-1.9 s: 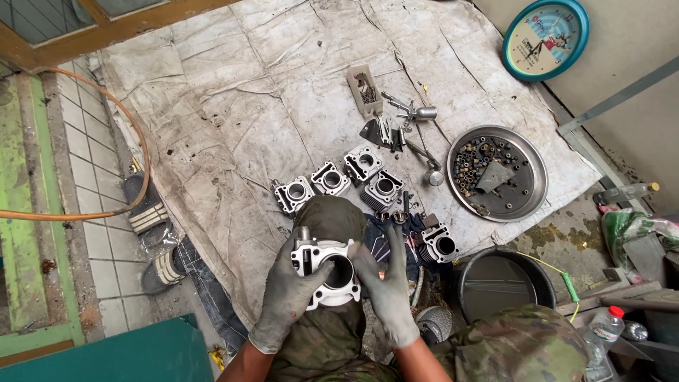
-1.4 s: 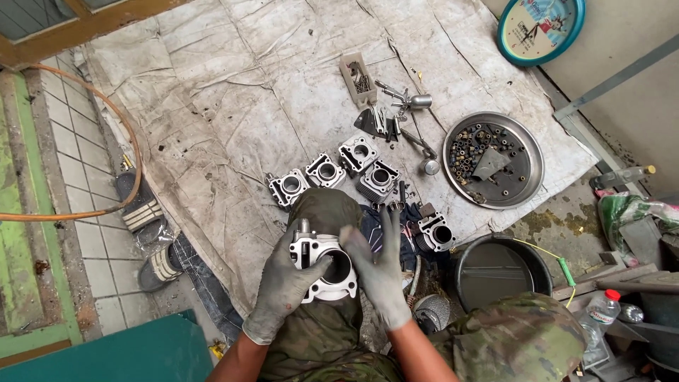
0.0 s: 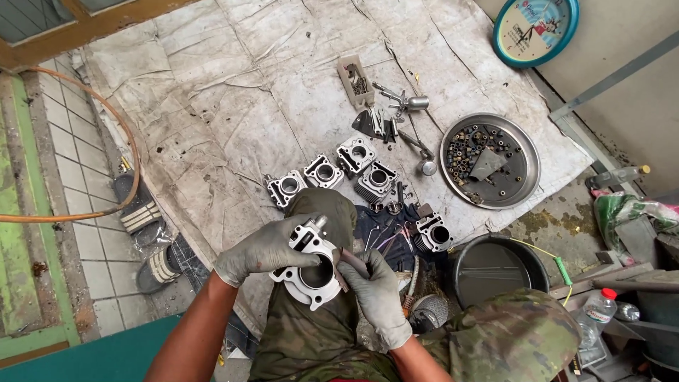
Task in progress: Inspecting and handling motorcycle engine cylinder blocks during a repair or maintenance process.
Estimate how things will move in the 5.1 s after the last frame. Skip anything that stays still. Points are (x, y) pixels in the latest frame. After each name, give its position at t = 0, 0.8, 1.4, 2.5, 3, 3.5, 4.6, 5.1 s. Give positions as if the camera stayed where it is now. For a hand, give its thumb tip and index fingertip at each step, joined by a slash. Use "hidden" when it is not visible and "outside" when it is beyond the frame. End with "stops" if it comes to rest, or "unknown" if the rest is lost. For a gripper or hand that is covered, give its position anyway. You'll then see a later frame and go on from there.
silver finned engine cylinder block: (310, 265) (316, 266) (318, 266) (320, 270) (323, 270) stops
small piece of sandpaper: (349, 262) (355, 264) (351, 258) (329, 231) (331, 229) (321, 231) (363, 260) (362, 259)
left hand: (318, 264)/(320, 217) (320, 268)/(295, 233) (321, 264)/(303, 230) (323, 263)/(314, 230) (324, 265)/(320, 232) (321, 265)/(321, 235) (341, 265)/(305, 224) (322, 291)/(319, 219)
right hand: (340, 266)/(350, 269) (344, 269)/(357, 273) (342, 266)/(357, 230) (322, 240)/(341, 246) (322, 238)/(339, 239) (314, 240)/(345, 243) (361, 271)/(356, 253) (360, 272)/(356, 254)

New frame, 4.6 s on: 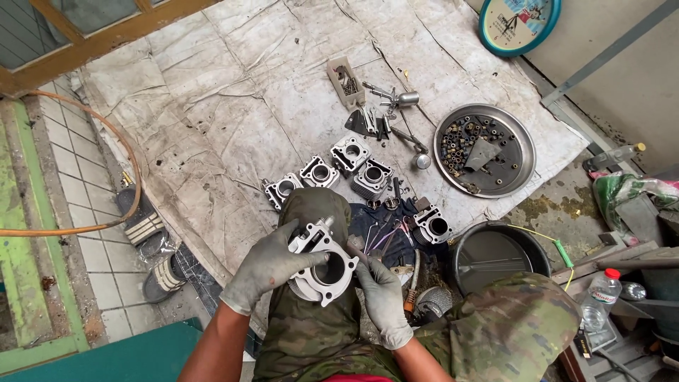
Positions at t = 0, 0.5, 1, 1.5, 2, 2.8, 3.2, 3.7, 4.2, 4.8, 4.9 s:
silver finned engine cylinder block: (321, 264) (319, 264) (320, 265) (332, 269) (306, 268) (318, 272) (318, 263) (319, 255) (316, 240) (318, 245) (319, 249)
small piece of sandpaper: (356, 253) (355, 252) (358, 253) (366, 235) (314, 217) (338, 221) (350, 201) (331, 253) (330, 242) (328, 254) (329, 259)
left hand: (332, 257)/(298, 221) (314, 283)/(309, 215) (308, 270)/(304, 205) (309, 250)/(303, 227) (288, 268)/(273, 246) (312, 284)/(337, 269) (331, 301)/(295, 244) (333, 293)/(296, 242) (322, 270)/(296, 236) (335, 280)/(306, 244) (328, 272)/(305, 245)
right hand: (354, 264)/(350, 246) (354, 265)/(349, 247) (356, 264)/(351, 247) (366, 251)/(363, 232) (323, 226)/(304, 216) (340, 231)/(330, 215) (361, 218)/(348, 194) (333, 273)/(331, 243) (321, 277)/(334, 234) (331, 280)/(333, 249) (320, 295)/(330, 254)

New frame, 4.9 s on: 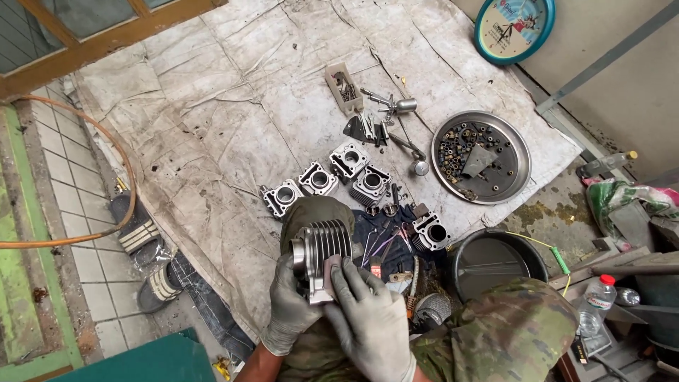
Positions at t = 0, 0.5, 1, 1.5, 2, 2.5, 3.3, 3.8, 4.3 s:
silver finned engine cylinder block: (320, 260) (330, 255) (330, 252) (330, 258) (332, 266) (329, 258) (320, 284) (321, 265) (320, 264)
small piece of sandpaper: (332, 271) (344, 251) (343, 263) (348, 253) hidden hidden hidden (336, 240) (332, 239)
left hand: (330, 283)/(306, 256) (343, 295)/(319, 245) (337, 283)/(316, 252) (344, 287)/(312, 254) (354, 300)/(325, 254) (339, 327)/(322, 237) (342, 328)/(318, 273) (319, 285)/(309, 261) (328, 294)/(302, 260)
right hand: (323, 308)/(333, 266) (326, 312)/(344, 251) (324, 328)/(343, 268) (332, 308)/(347, 259) (332, 251)/(343, 217) (333, 252)/(354, 211) (325, 268)/(335, 231) (310, 297)/(336, 235) (303, 287)/(335, 229)

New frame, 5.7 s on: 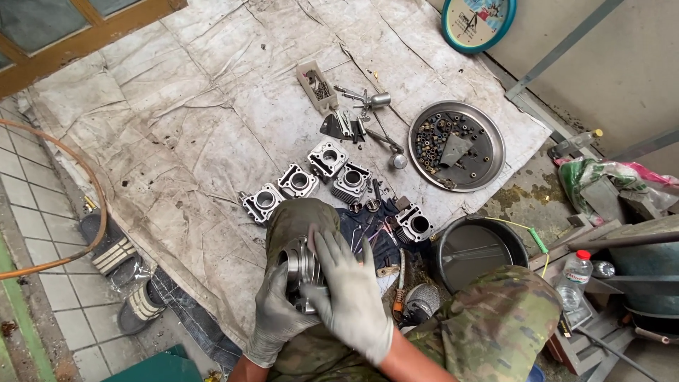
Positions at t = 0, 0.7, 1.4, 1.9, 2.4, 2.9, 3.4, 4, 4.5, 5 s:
small piece of sandpaper: (312, 236) (313, 266) hidden hidden (312, 260) (304, 266) hidden hidden hidden (305, 257)
left hand: (327, 306)/(289, 262) (320, 301)/(288, 256) (317, 295)/(291, 253) (315, 316)/(292, 263) (317, 301)/(283, 255) (315, 295)/(285, 256) (313, 300)/(281, 251) (321, 296)/(293, 252) (311, 287)/(288, 254) (315, 293)/(287, 253)
right hand: (296, 285)/(314, 225) (293, 341)/(313, 274) (301, 284)/(312, 245) (282, 309)/(312, 245) (294, 322)/(311, 257) (283, 333)/(302, 262) (284, 311)/(302, 245) (291, 268)/(310, 224) (291, 290)/(309, 232) (285, 329)/(303, 256)

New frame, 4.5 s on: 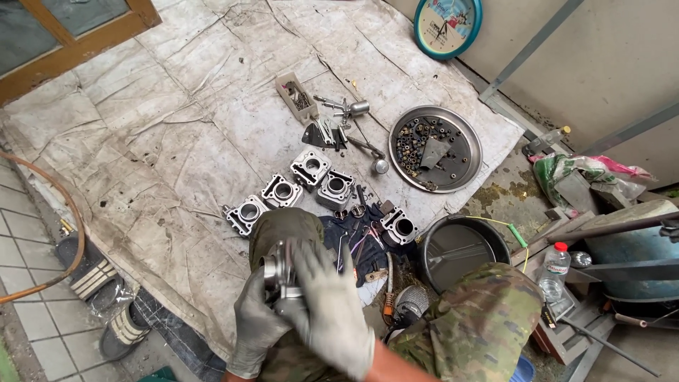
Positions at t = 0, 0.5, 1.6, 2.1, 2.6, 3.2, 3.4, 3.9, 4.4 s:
small piece of sandpaper: hidden (288, 268) hidden (296, 263) (299, 265) (312, 252) (317, 250) (305, 280) (300, 249)
left hand: (297, 298)/(272, 266) (301, 304)/(271, 265) (310, 306)/(277, 269) (312, 304)/(278, 270) (298, 311)/(278, 263) (318, 308)/(287, 259) (324, 313)/(291, 258) (310, 308)/(297, 260) (297, 303)/(278, 241)
right hand: (275, 302)/(290, 242) (271, 342)/(286, 266) (283, 290)/(292, 241) (283, 321)/(292, 264) (293, 304)/(293, 261) (303, 267)/(307, 238) (324, 258)/(315, 246) (306, 304)/(305, 276) (293, 295)/(300, 248)

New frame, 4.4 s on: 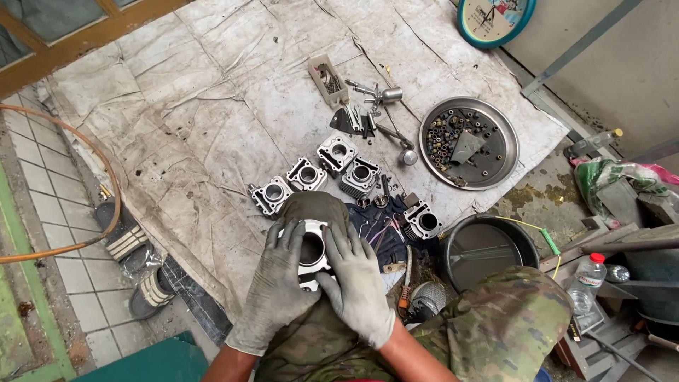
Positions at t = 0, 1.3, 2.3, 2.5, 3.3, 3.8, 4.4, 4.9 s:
small piece of sandpaper: (325, 232) (332, 258) (329, 232) (329, 241) (321, 275) (333, 267) (325, 272) (332, 246)
left hand: (316, 285)/(303, 222) (327, 278)/(310, 221) (328, 287)/(309, 220) (319, 286)/(305, 221) (325, 262)/(308, 218) (332, 270)/(313, 221) (323, 276)/(310, 222) (322, 281)/(307, 221)
right hand: (314, 277)/(324, 231) (349, 295)/(336, 251) (359, 267)/(329, 227) (330, 284)/(325, 239) (344, 303)/(325, 267) (340, 294)/(335, 257) (319, 314)/(329, 262) (318, 292)/(333, 250)

